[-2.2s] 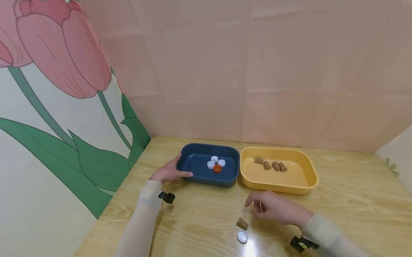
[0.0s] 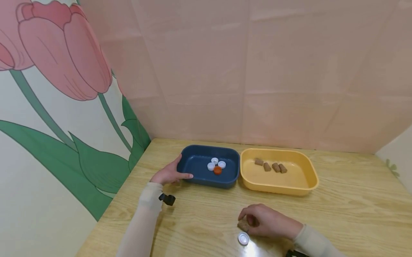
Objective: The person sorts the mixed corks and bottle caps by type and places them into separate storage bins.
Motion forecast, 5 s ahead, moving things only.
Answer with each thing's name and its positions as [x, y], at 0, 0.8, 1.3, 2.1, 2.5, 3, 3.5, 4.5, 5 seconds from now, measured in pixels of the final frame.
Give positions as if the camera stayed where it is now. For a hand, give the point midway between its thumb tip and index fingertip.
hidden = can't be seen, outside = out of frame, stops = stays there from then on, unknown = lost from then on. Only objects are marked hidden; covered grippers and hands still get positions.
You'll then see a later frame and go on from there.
brown cork: [243, 226] [248, 211] [256, 183] [259, 162] [259, 164] [259, 166] [260, 168] stops
right hand: [249, 227] [256, 213] [264, 187] [268, 164] [270, 167] [269, 168] [269, 168] [265, 180] [259, 220]

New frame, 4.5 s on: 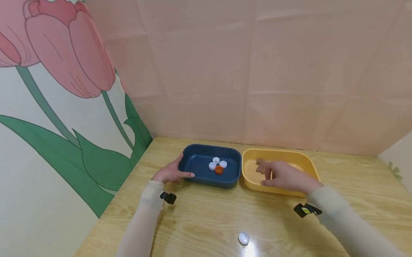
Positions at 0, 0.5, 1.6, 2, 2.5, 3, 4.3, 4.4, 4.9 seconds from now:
white bottle cap: [244, 238] [244, 238] [243, 237] [242, 236] [240, 230] [235, 215] [224, 170] [223, 167] [214, 162]
right hand: [266, 180] [260, 220] [250, 241] [250, 241] [247, 235] [241, 218] [231, 173] [230, 170] [220, 163]

